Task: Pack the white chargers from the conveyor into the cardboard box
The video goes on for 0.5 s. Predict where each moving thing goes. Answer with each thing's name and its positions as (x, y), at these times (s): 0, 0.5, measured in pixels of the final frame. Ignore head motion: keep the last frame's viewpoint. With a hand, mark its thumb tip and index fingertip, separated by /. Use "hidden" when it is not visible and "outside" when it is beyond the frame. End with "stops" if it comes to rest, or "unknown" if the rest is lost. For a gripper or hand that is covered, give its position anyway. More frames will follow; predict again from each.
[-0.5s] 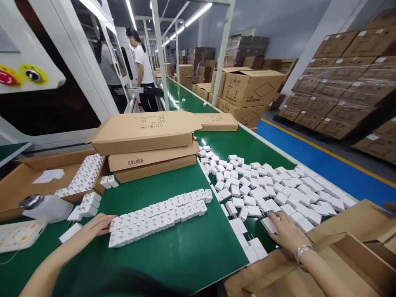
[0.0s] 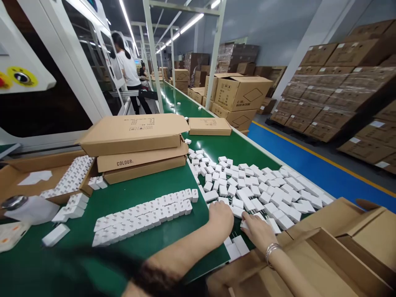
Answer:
left hand: (231, 219)/(230, 218) (239, 213)/(236, 210)
right hand: (239, 224)/(242, 223) (260, 225)/(261, 216)

